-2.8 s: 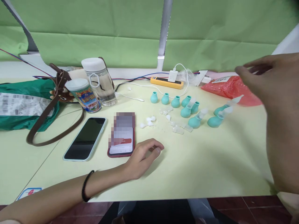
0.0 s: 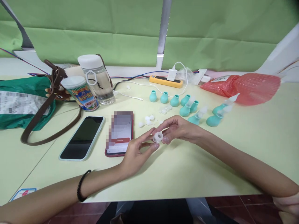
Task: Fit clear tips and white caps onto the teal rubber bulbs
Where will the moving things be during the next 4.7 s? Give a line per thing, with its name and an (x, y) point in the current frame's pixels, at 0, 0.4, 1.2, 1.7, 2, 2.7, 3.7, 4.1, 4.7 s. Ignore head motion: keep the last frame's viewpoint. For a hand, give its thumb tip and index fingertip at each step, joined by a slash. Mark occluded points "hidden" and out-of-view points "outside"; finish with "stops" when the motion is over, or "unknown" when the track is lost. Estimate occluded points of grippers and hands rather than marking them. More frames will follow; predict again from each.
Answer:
clear plastic tip: (158, 138) (156, 141) (157, 146) (157, 145) (157, 145) (158, 146) (160, 149) stops
left hand: (158, 145)/(157, 129) (161, 148)/(154, 145) (163, 151)/(158, 137) (163, 152)/(158, 137) (163, 152)/(158, 136) (164, 154)/(159, 136) (161, 151)/(164, 136) (158, 148)/(164, 138) (162, 152)/(163, 146)
right hand: (164, 142)/(155, 133) (163, 139)/(159, 130) (164, 148)/(170, 137) (164, 147)/(169, 138) (163, 147)/(167, 140) (159, 148)/(162, 151) (161, 146)/(161, 149) (160, 147)/(162, 151) (195, 109)/(197, 104)

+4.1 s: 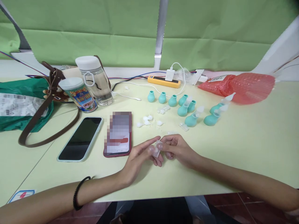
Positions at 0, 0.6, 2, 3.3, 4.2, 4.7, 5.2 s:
teal rubber bulb: (172, 101) (172, 101) (173, 102) (174, 154) (176, 158) (172, 156) (148, 161)
left hand: (156, 147)/(162, 137) (160, 151)/(161, 145) (163, 155)/(160, 150) (161, 153)/(160, 148) (166, 160)/(167, 152) (165, 156)/(166, 149) (154, 145)/(156, 143)
right hand: (157, 146)/(160, 151) (191, 108)/(194, 104) (175, 96)/(173, 93) (170, 156)/(166, 152) (171, 174)/(170, 166) (168, 173)/(162, 160) (165, 127)/(163, 120)

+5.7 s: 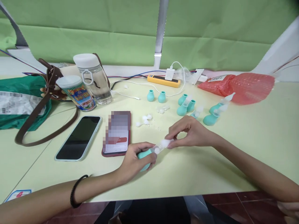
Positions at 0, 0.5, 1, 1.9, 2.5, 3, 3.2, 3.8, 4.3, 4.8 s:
teal rubber bulb: (145, 159) (147, 161) (145, 161) (150, 101) (145, 105) stops
clear plastic tip: (156, 150) (160, 155) (158, 153) (152, 92) (146, 98) stops
clear plastic tip: (161, 111) (161, 111) (161, 111) (161, 111) (161, 111) (155, 117) (148, 144) (150, 145) stops
small white cap: (165, 144) (168, 151) (165, 149) (153, 88) (147, 93) stops
left hand: (158, 154)/(159, 152) (161, 161)/(166, 157) (160, 159)/(162, 163) (154, 149)/(159, 146) (157, 154)/(161, 154) (154, 147)/(154, 136) (157, 148)/(157, 137) (154, 147)/(152, 140) (159, 149)/(157, 145) (158, 148)/(157, 146)
right hand: (170, 147)/(166, 142) (174, 155)/(169, 155) (170, 155)/(163, 150) (153, 84)/(154, 89) (163, 95)/(160, 95) (158, 122)/(152, 116) (160, 147)/(150, 139) (159, 129)/(157, 129) (161, 145)/(157, 145) (160, 149)/(154, 144)

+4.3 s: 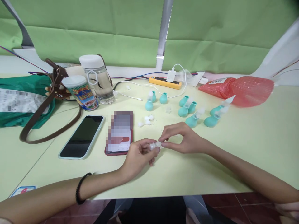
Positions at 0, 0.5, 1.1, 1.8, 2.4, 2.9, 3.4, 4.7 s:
teal rubber bulb: (164, 98) (164, 98) (164, 98) (164, 98) (164, 98) (164, 98) (164, 98) (164, 143)
right hand: (164, 145)/(160, 144) (163, 149)/(158, 144) (161, 151)/(157, 142) (161, 155)/(154, 139) (161, 152)/(156, 145) (162, 141)/(158, 138) (176, 109)/(170, 110) (168, 148)/(166, 142)

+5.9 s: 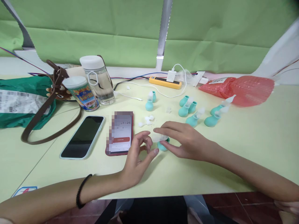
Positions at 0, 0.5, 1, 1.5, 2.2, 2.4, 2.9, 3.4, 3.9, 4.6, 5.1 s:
teal rubber bulb: (163, 146) (160, 146) (154, 153) (154, 154) (156, 157) (155, 156) (151, 156) stops
clear plastic tip: (159, 138) (171, 141) (169, 144) (170, 150) (168, 151) (168, 150) (164, 152) (163, 149) (162, 149) (161, 147) (161, 147)
left hand: (156, 149)/(151, 134) (163, 152)/(167, 138) (163, 153)/(164, 148) (168, 159)/(166, 152) (168, 160)/(167, 155) (167, 160)/(162, 151) (160, 157)/(160, 154) (163, 157)/(160, 148) (164, 155)/(160, 148) (162, 153)/(161, 146) (162, 153)/(161, 145)
right hand: (164, 140)/(155, 134) (169, 151)/(173, 139) (168, 148)/(172, 142) (172, 160)/(165, 155) (166, 158)/(169, 162) (167, 157)/(166, 156) (157, 119)/(150, 113) (160, 122)/(156, 122) (171, 132)/(170, 129) (184, 98)/(182, 98) (178, 109)/(176, 108)

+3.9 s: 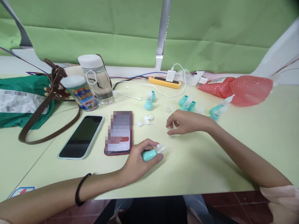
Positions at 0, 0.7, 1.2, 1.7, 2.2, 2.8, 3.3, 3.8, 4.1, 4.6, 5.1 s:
teal rubber bulb: (149, 155) (148, 153) (149, 153) (150, 154) (149, 154) (146, 152) (146, 152) (146, 154) (144, 154) (146, 159) (179, 92)
clear plastic tip: (161, 149) (160, 147) (160, 147) (160, 148) (160, 148) (156, 144) (159, 147) (158, 147) (155, 147) (157, 150) (183, 85)
small white cap: (148, 122) (148, 122) (148, 122) (148, 122) (148, 122) (164, 129) (167, 144) (165, 145) (161, 145) (165, 146) (186, 80)
left hand: (163, 155)/(159, 148) (161, 153)/(160, 145) (161, 153)/(159, 145) (161, 155)/(160, 145) (161, 155)/(160, 145) (159, 150)/(157, 141) (161, 151)/(157, 143) (161, 153)/(159, 146) (158, 151)/(156, 146) (158, 158)/(158, 143) (155, 153)/(160, 145)
right hand: (170, 132)/(169, 129) (183, 97)/(181, 98) (177, 109)/(175, 108) (181, 109)/(177, 109) (152, 125)/(145, 120) (168, 133)/(161, 129) (173, 149)/(167, 143) (170, 150)/(164, 145) (167, 150)/(161, 142) (168, 151)/(164, 143) (186, 78)/(187, 78)

